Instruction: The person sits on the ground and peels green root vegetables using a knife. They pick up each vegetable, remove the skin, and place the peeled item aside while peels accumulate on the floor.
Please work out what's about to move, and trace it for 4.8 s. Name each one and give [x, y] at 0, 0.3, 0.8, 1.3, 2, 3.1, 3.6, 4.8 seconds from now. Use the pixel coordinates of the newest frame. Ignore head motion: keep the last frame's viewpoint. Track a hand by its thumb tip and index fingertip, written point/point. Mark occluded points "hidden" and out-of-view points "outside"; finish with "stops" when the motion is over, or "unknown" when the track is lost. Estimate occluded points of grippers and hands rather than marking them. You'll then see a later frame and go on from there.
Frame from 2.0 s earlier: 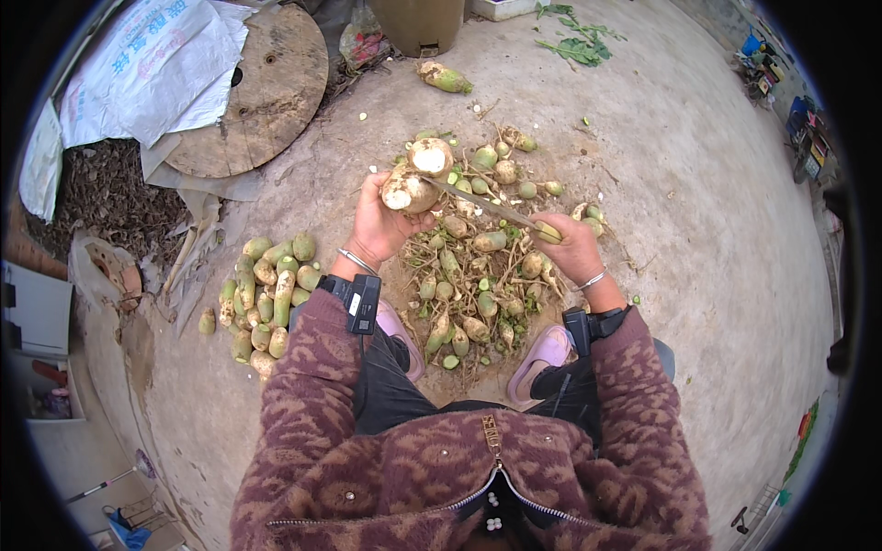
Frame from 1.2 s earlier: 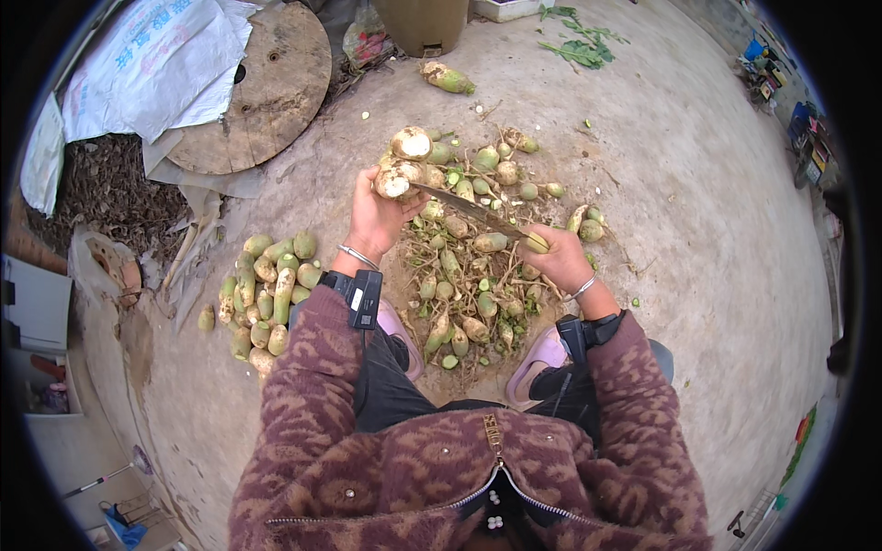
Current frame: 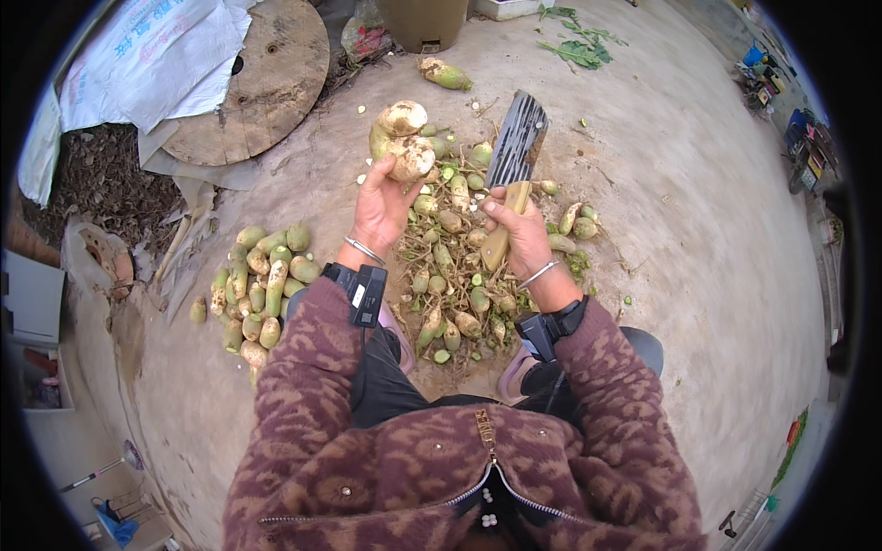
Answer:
cleaver with wooden handle: [513, 165] [478, 143] [519, 150] [529, 176] [579, 171] [547, 171] [556, 114] [523, 149]
large forked green radish: [401, 141] [424, 151] [230, 234] [253, 399] [288, 325] hidden hidden hidden
round green radish: [525, 262] [525, 262] [525, 262] [525, 262] [525, 262] [497, 214] [454, 177] [468, 165]
left hand: [388, 156]/[400, 144] [424, 170]/[416, 144] [263, 237]/[261, 206] [264, 390]/[267, 387] [279, 315]/[272, 312] [463, 229]/[445, 184] [468, 198]/[445, 173] [475, 193]/[458, 152]
right hand: [489, 205]/[495, 193] [450, 189]/[459, 176] [519, 196]/[522, 181] [527, 216]/[531, 206] [563, 210]/[566, 208] [520, 198]/[521, 198] [542, 168]/[542, 151] [526, 180]/[514, 186]

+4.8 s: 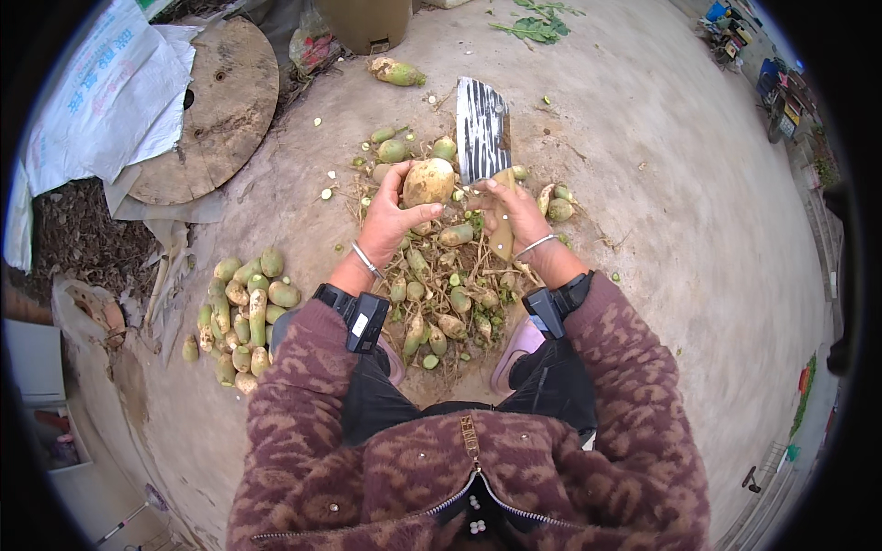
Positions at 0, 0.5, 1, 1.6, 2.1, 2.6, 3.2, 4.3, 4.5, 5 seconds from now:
cleaver with wooden handle: [487, 149] [479, 120] [422, 169] [467, 188] [513, 188] [515, 219] [547, 179] [455, 211] [444, 180] [458, 127]
round green radish: [429, 183] [440, 179] [396, 183] [409, 198] [228, 261] [234, 371] hidden hidden hidden hidden
thick oblong green radish: [456, 234] [456, 234] [456, 234] [456, 234] [456, 234] [456, 234] [456, 234] [456, 234] [447, 211] [428, 209]
left hand: [441, 207]/[418, 163] [439, 195]/[425, 162] [405, 192]/[390, 160] [401, 215]/[395, 167] [222, 279]/[223, 252] [235, 371]/[230, 369] [208, 358]/[207, 354] [365, 231]/[368, 216] [399, 225]/[389, 203] [413, 216]/[426, 197]
right hand: [493, 182]/[481, 188] [466, 175]/[464, 166] [468, 204]/[468, 176] [501, 219]/[505, 205] [532, 213]/[535, 210] [534, 240]/[537, 239] [545, 205]/[549, 208] [465, 251]/[468, 229] [462, 227]/[461, 201] [488, 202]/[483, 170]

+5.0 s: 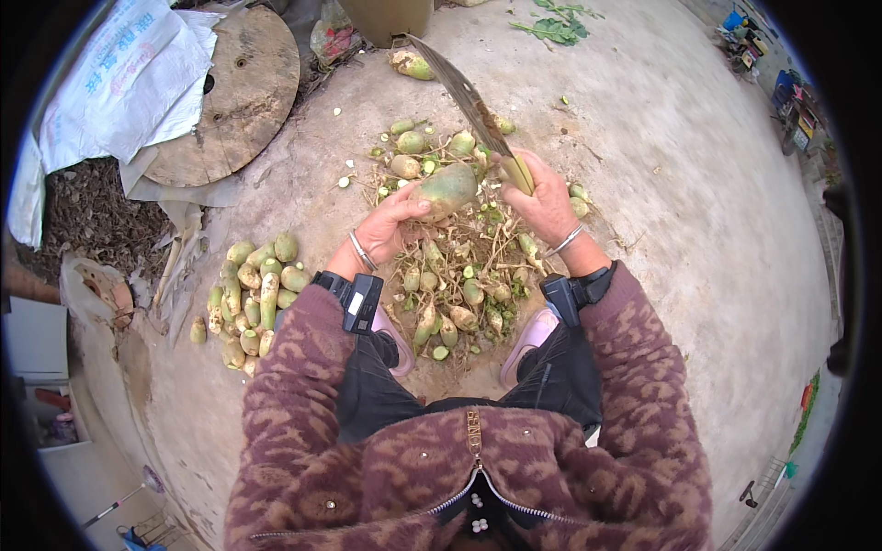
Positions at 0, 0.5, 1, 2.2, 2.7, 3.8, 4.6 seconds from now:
cleaver with wooden handle: [475, 113] [441, 160] [456, 155] [487, 114] [443, 153] [497, 178] [528, 216]
thick oblong green radish: [444, 190] [427, 176] [438, 171] [445, 161] [422, 168] [395, 155] [343, 419]
left hand: [428, 198]/[443, 182] [409, 167]/[427, 158] [428, 172]/[429, 146] [449, 167]/[435, 147] [413, 162]/[415, 145] [368, 162]/[394, 137] [338, 421]/[336, 417]
right hand: [503, 187]/[499, 156] [502, 203]/[504, 175] [505, 203]/[507, 180] [470, 179]/[472, 157] [499, 193]/[495, 158] [530, 211]/[536, 200] [548, 237]/[556, 235]

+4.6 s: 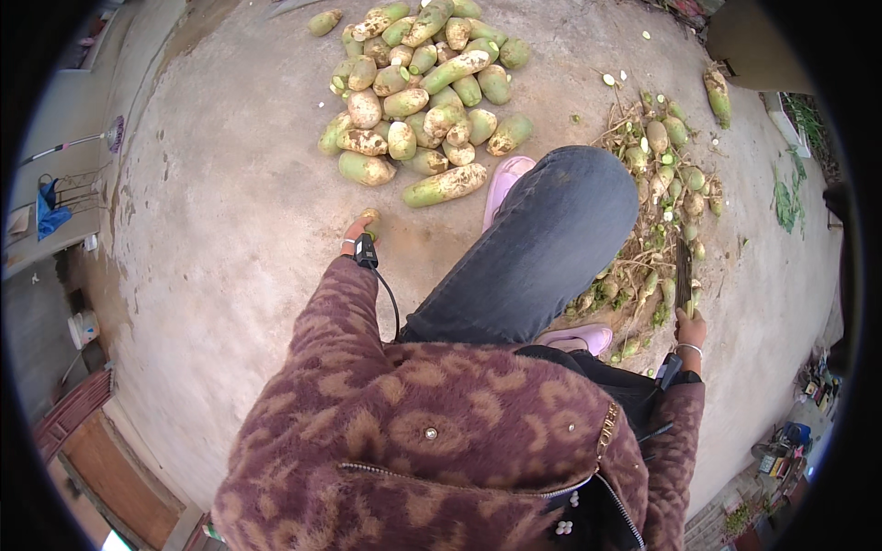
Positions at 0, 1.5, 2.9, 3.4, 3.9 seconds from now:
cleaver with wooden handle: [684, 280] [561, 201] [716, 283] [701, 274] [696, 294]
thick oblong green radish: [369, 223] hidden [469, 306] [469, 306] hidden
slender tapered green radish: hidden [603, 238] [762, 391] [777, 442] [746, 409]
left hand: [369, 223]/[367, 217] [318, 116]/[318, 110] [699, 241]/[700, 238] [725, 271]/[729, 261] [675, 277]/[682, 242]
right hand: [678, 306]/[680, 311] [567, 245]/[572, 234] [668, 326]/[676, 317] [666, 289]/[664, 286] [687, 345]/[703, 335]

